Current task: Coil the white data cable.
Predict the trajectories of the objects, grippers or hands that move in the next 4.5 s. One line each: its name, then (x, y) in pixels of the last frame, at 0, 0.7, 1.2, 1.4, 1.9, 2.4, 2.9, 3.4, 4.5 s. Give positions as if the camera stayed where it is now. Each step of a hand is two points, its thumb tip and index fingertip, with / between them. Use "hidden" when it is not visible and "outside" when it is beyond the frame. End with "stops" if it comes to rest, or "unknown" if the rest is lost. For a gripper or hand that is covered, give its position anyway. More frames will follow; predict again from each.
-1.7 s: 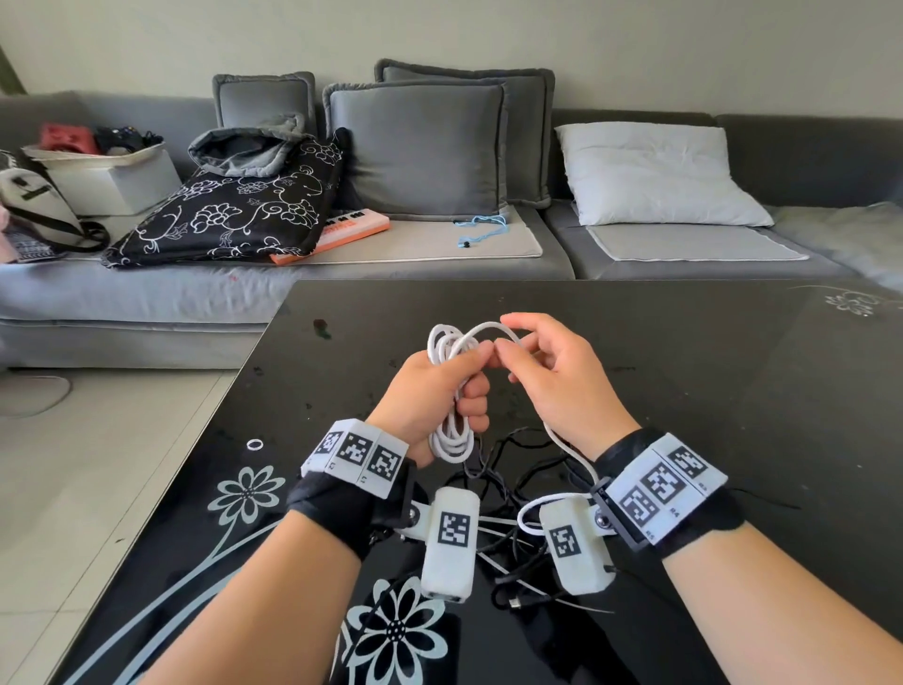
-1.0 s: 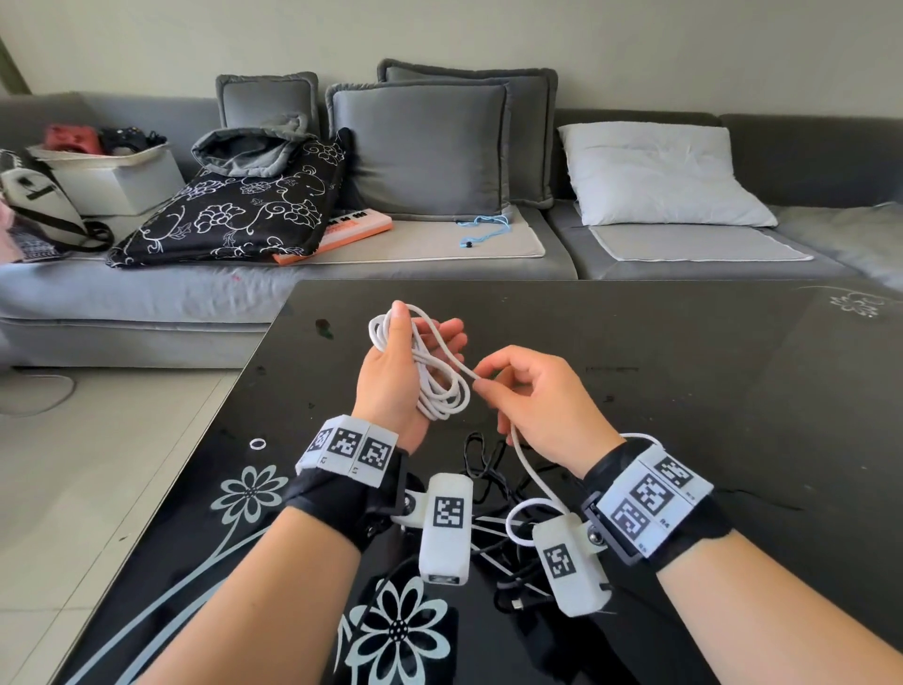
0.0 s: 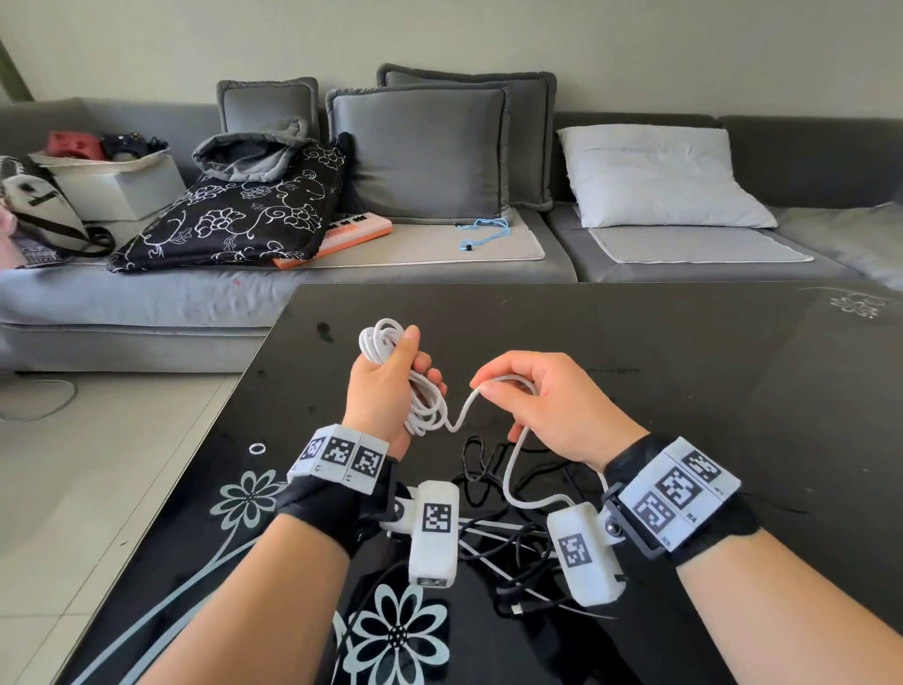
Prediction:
white data cable: (416, 388) (474, 409) (459, 406) (445, 393) (428, 385) (430, 385) (435, 383) (432, 374) (361, 363)
left hand: (414, 329)/(414, 350) (535, 415)/(532, 403) (481, 412)/(488, 384) (459, 393)/(475, 358) (441, 382)/(465, 357) (450, 341)/(464, 352) (462, 338)/(458, 342) (438, 326)/(439, 344) (363, 308)/(359, 331)
right hand: (485, 384)/(472, 389) (483, 390)/(511, 376) (489, 394)/(490, 356) (476, 404)/(487, 347) (495, 363)/(499, 379) (503, 358)/(506, 370) (479, 377)/(479, 399) (479, 380)/(476, 405) (498, 376)/(496, 392)

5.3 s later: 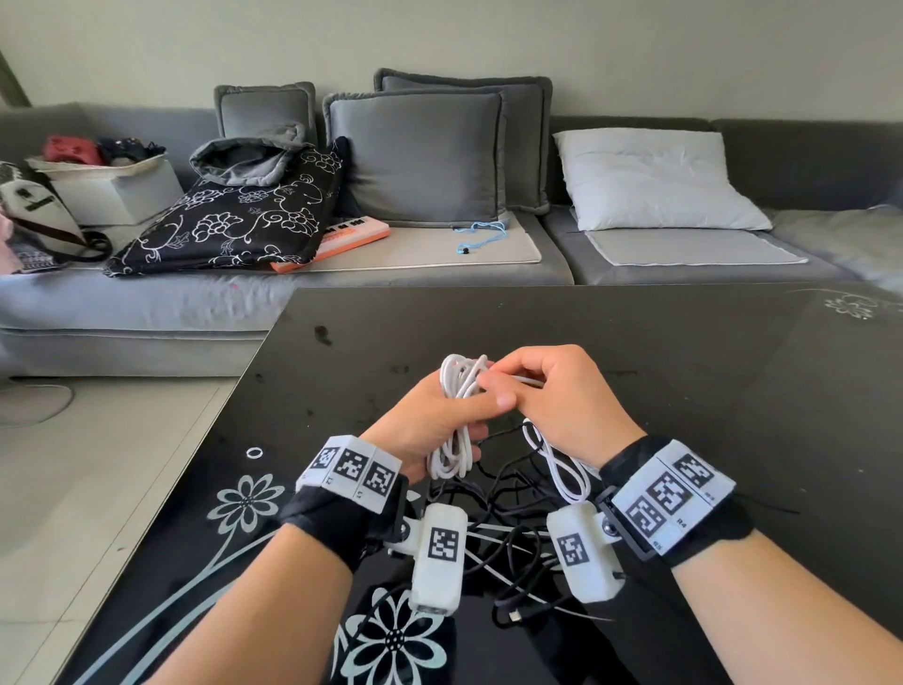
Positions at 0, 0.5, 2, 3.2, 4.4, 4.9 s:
white data cable: (457, 417) (465, 424) (358, 348) (471, 387) (456, 363) (346, 325)
left hand: (516, 396)/(508, 389) (508, 386)/(523, 391) (349, 292)/(355, 316) (508, 338)/(514, 360) (456, 297)/(481, 322) (301, 271)/(343, 286)
right hand: (483, 377)/(481, 385) (488, 366)/(515, 373) (573, 338)/(597, 369) (499, 357)/(479, 309) (491, 318)/(468, 290) (477, 352)/(477, 357)

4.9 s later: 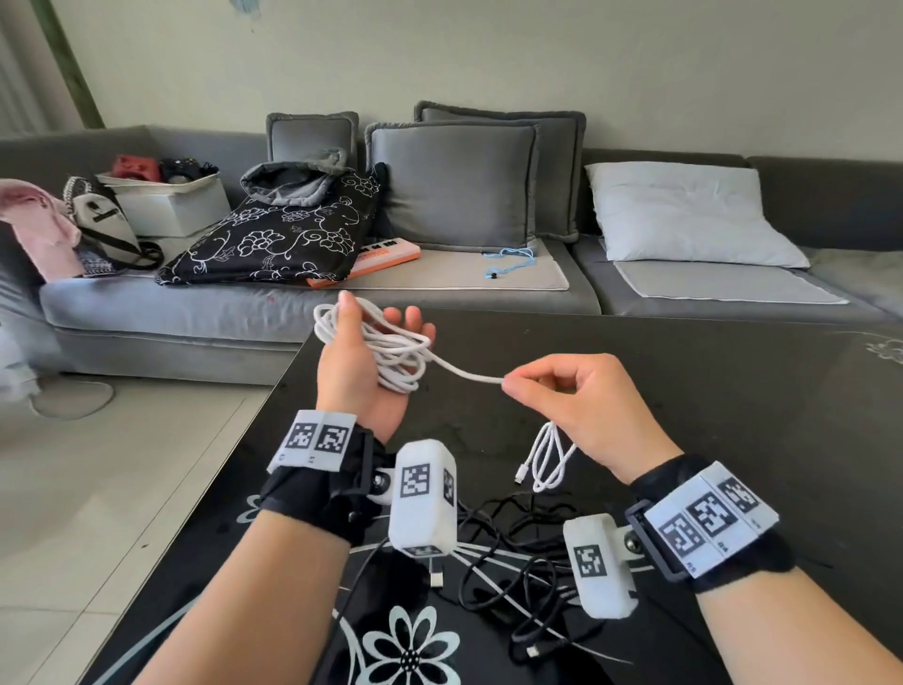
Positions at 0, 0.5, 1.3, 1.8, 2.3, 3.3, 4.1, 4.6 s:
white data cable: (384, 346) (389, 354) (380, 371) (478, 413) (495, 431) (505, 432) (491, 425) (476, 397)
left hand: (345, 293)/(383, 309) (371, 299)/(382, 324) (366, 285)/(363, 328) (511, 342)/(522, 384) (535, 359)/(563, 389) (551, 404)/(555, 400) (543, 381)/(528, 410) (524, 356)/(508, 378)
right hand: (508, 378)/(507, 384) (537, 369)/(539, 376) (527, 398)/(528, 397) (513, 383)/(524, 376) (522, 379)/(530, 372) (531, 364)/(513, 353) (531, 354)/(530, 354) (496, 435)/(486, 397)

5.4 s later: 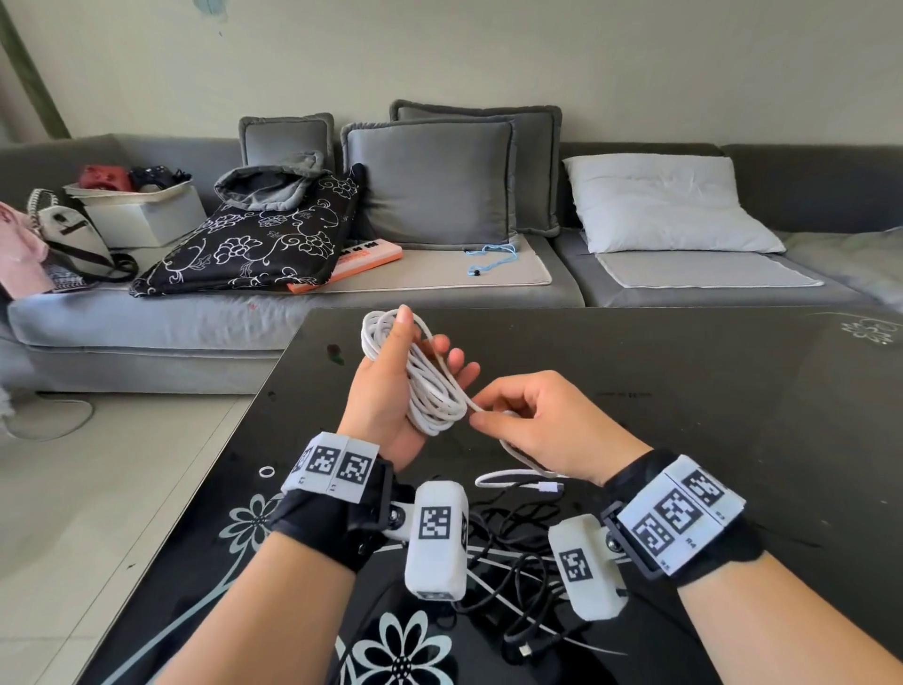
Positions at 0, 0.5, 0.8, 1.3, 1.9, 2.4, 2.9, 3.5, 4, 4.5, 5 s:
white data cable: (422, 373) (365, 360) (364, 361) (371, 365) (469, 415) (458, 405) (399, 383) (423, 388) (446, 393) (433, 392) (414, 394)
left hand: (405, 310)/(425, 334) (331, 293)/(352, 324) (325, 297)/(357, 304) (345, 297)/(360, 323) (500, 361)/(518, 384) (501, 360)/(483, 376) (404, 326)/(393, 348) (434, 321)/(434, 345) (463, 337)/(477, 346) (435, 323)/(442, 342) (425, 317)/(438, 340)
right hand: (469, 413)/(465, 422) (534, 407)/(524, 410) (548, 383)/(534, 376) (527, 381)/(528, 389) (521, 349)/(514, 347) (511, 358)/(507, 344) (513, 345)/(510, 353) (501, 362)/(500, 376) (478, 390)/(470, 401) (487, 389)/(510, 407) (518, 364)/(540, 389)

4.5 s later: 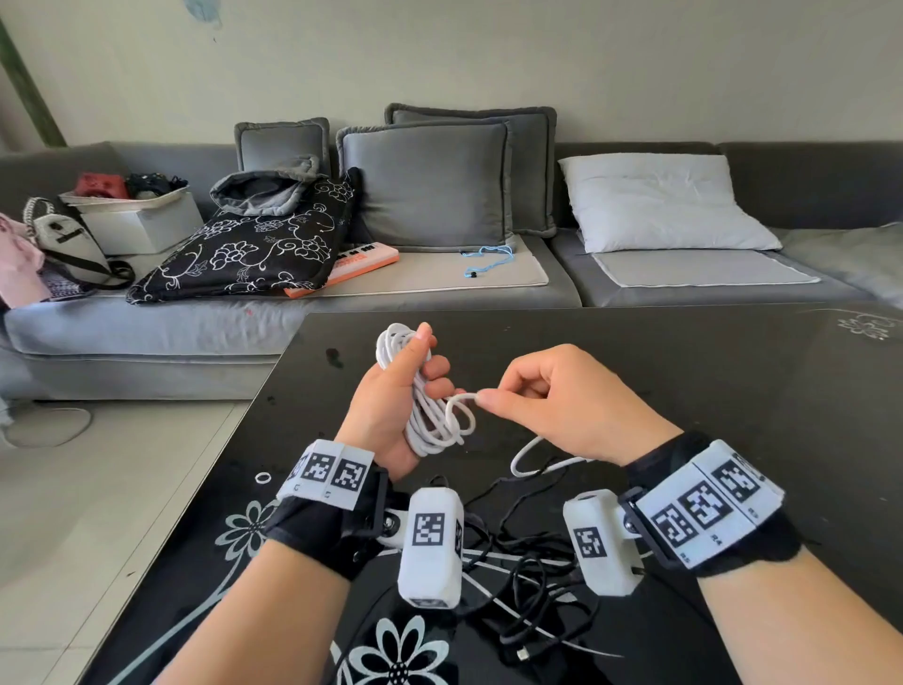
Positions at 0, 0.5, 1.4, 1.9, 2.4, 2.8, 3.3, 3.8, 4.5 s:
white data cable: (426, 395) (406, 398) (480, 428) (449, 387) (389, 366) (372, 362) (355, 374) (370, 378) (399, 385)
left hand: (427, 327)/(434, 345) (417, 321)/(431, 343) (528, 406)/(522, 393) (457, 330)/(469, 345) (367, 302)/(392, 321) (334, 310)/(361, 319) (319, 326)/(342, 342) (335, 329)/(359, 343) (391, 314)/(403, 339)
right hand: (480, 392)/(503, 410) (510, 366)/(532, 391) (480, 369)/(517, 349) (492, 348)/(481, 365) (462, 387)/(470, 421) (478, 392)/(493, 424) (496, 401)/(482, 395) (554, 357)/(541, 356) (485, 389)/(475, 387)

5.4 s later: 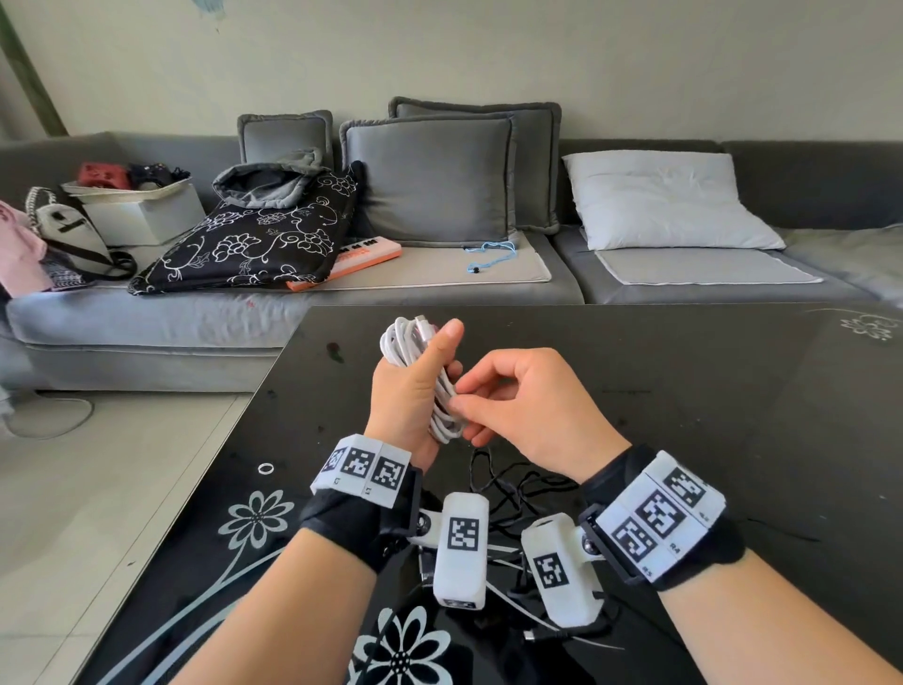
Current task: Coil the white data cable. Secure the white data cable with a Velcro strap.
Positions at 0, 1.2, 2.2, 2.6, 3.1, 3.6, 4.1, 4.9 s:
white data cable: (427, 374) (471, 372) (477, 387) (483, 377) (481, 378) (467, 397) (487, 421) (464, 434)
left hand: (460, 327)/(443, 345) (484, 335)/(493, 332) (455, 358)/(461, 383) (454, 342)/(468, 368) (446, 341)/(473, 374) (434, 349)/(456, 388) (301, 373)/(330, 391) (345, 483)/(338, 472)
right hand: (453, 402)/(462, 397) (466, 423)/(469, 408) (476, 366)/(478, 363) (500, 334)/(490, 356) (496, 358)/(508, 362) (487, 375)/(498, 379) (505, 405)/(515, 409) (483, 425)/(489, 428)

